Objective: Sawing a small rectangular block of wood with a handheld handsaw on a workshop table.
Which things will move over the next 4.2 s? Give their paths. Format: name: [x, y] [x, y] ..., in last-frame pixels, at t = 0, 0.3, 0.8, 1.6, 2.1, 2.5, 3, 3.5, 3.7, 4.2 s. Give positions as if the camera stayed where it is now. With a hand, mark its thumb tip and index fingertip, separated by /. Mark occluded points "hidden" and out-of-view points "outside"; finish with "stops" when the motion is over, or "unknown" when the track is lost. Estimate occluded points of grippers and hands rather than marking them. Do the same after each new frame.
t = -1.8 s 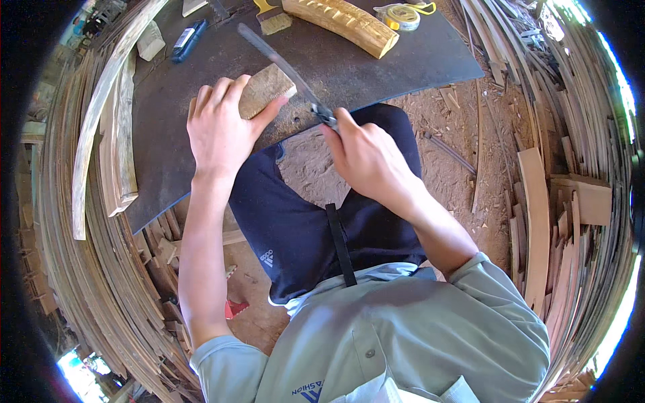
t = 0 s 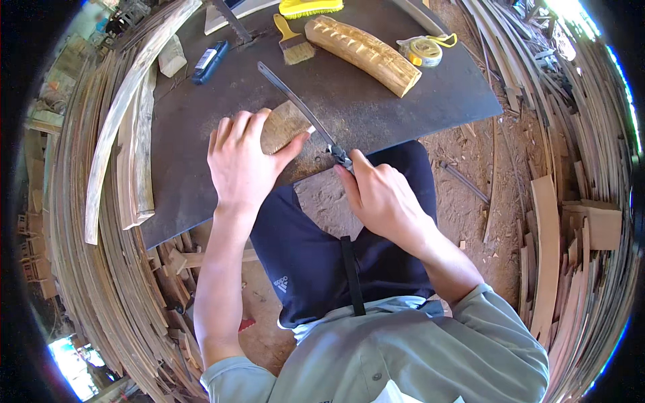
handsaw with black handle: [314, 122] [310, 116] [314, 120] [314, 121] [350, 123] [311, 110] [315, 112] [402, 190] [398, 134] [351, 99]
left hand: [295, 132]/[264, 111] [294, 133]/[264, 111] [297, 135]/[264, 113] [302, 136]/[264, 115] [297, 134]/[265, 112] [295, 134]/[264, 110] [296, 133]/[265, 110] [302, 128]/[263, 109] [303, 132]/[263, 111] [290, 152]/[265, 111]
right hand: [339, 171]/[358, 173] [337, 168]/[356, 172] [337, 167]/[357, 169] [345, 181]/[360, 178] [373, 186]/[390, 188] [337, 157]/[359, 162] [339, 158]/[362, 163] [417, 235]/[426, 231] [418, 200]/[425, 199] [375, 151]/[381, 161]

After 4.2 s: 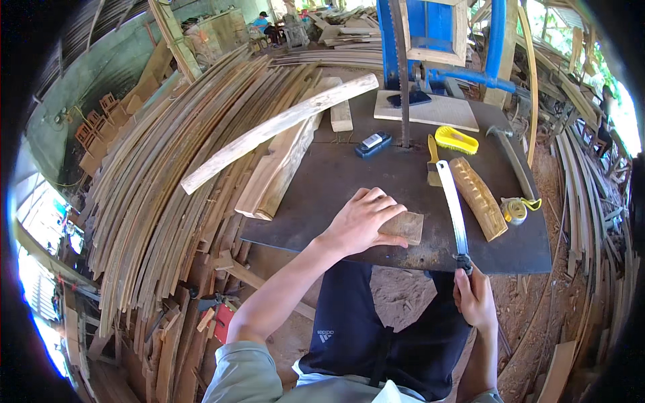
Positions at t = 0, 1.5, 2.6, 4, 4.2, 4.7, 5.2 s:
handsaw with black handle: [459, 230] [445, 263] [426, 269] [435, 266] stops
left hand: [405, 246]/[402, 209] [365, 253]/[376, 237] [372, 253]/[383, 235] [413, 206]/[407, 196] [417, 208]/[409, 202] [423, 195]/[410, 197] [424, 194]/[408, 197]
right hand: [457, 272]/[457, 281] [442, 303]/[446, 309] [424, 311]/[432, 312] [429, 312]/[439, 315] [428, 310]/[437, 312] [430, 310]/[438, 309] [427, 311]/[433, 308]

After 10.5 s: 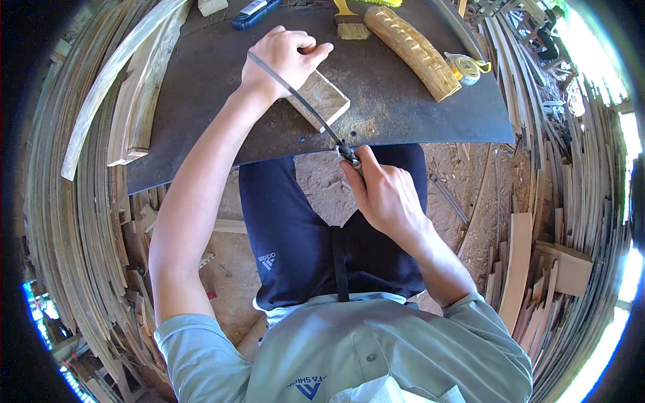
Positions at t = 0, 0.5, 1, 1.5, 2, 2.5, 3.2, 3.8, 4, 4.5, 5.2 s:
handsaw with black handle: [317, 118] [342, 145] [329, 125] [311, 111] [325, 121] [324, 124] [329, 133] [350, 133] [336, 123] [319, 114] [314, 117]
small rectangular wood block: [310, 93] [310, 93] [308, 97] [308, 92] [313, 102] [312, 100] [312, 100] [320, 102] [304, 100] [313, 96] [312, 97]
left hand: [328, 48]/[295, 59] [323, 48]/[297, 63] [324, 50]/[298, 60] [326, 45]/[303, 57] [327, 55]/[306, 69] [326, 51]/[306, 65] [326, 53]/[308, 67] [332, 53]/[310, 67] [323, 49]/[300, 64] [328, 48]/[304, 61] [323, 44]/[299, 59]
right hand: [342, 168]/[362, 166] [364, 191]/[379, 190] [361, 178]/[377, 178] [343, 163]/[359, 161] [348, 167]/[361, 163] [349, 176]/[359, 171] [355, 184]/[367, 185] [362, 183]/[371, 184] [356, 176]/[367, 174] [342, 163]/[361, 163] [342, 166]/[360, 164]

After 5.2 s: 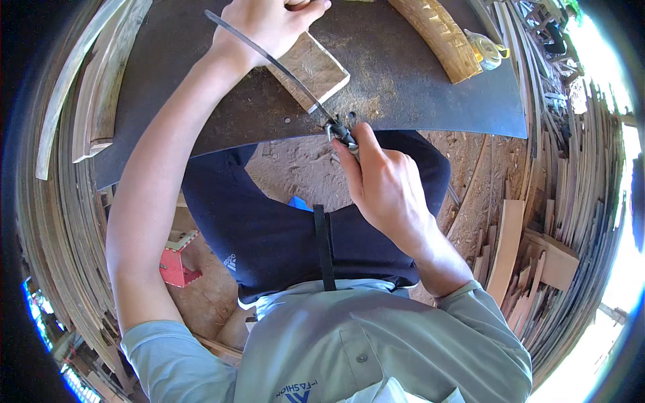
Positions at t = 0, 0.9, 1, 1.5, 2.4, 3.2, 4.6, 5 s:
handsaw with black handle: [302, 90] [308, 89] [306, 89] [428, 167] [357, 138] [313, 81] [370, 109] [313, 91]
left hand: [319, 4]/[287, 20] [322, 8]/[288, 28] [321, 8]/[289, 27] [324, 8]/[292, 29] [317, 6]/[282, 26] outside/[272, 19] [304, 1]/[264, 14] outside/[264, 14]
right hand: [334, 151]/[356, 148] [335, 153]/[355, 151] [335, 150]/[356, 149] [419, 220]/[428, 217] [376, 190]/[390, 190] [334, 144]/[357, 147] [391, 184]/[405, 180] [341, 147]/[366, 149]

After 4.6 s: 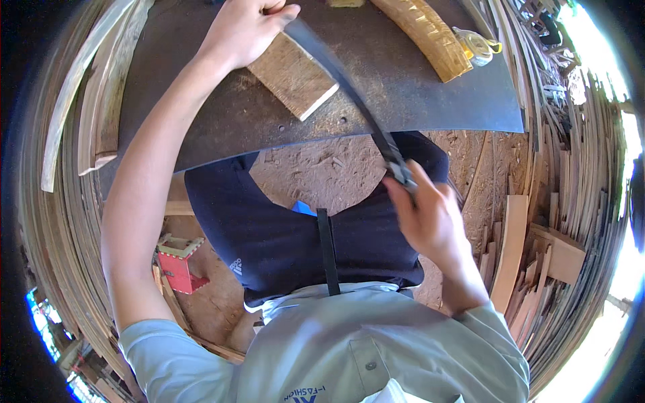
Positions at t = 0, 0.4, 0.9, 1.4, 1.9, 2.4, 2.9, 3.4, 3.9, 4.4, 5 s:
handsaw with black handle: [365, 113] [309, 99] [304, 91] [354, 134] [328, 95] [315, 94] [308, 93] [338, 121] [326, 97] [352, 125] [322, 94]
right hand: [388, 186]/[402, 181] [338, 152]/[362, 153] [333, 148]/[358, 148] [380, 184]/[394, 181] [359, 155]/[381, 158] [345, 149]/[364, 143] [337, 148]/[364, 151] [370, 173]/[388, 171] [363, 155]/[382, 155] [376, 172]/[392, 175] [349, 152]/[372, 153]

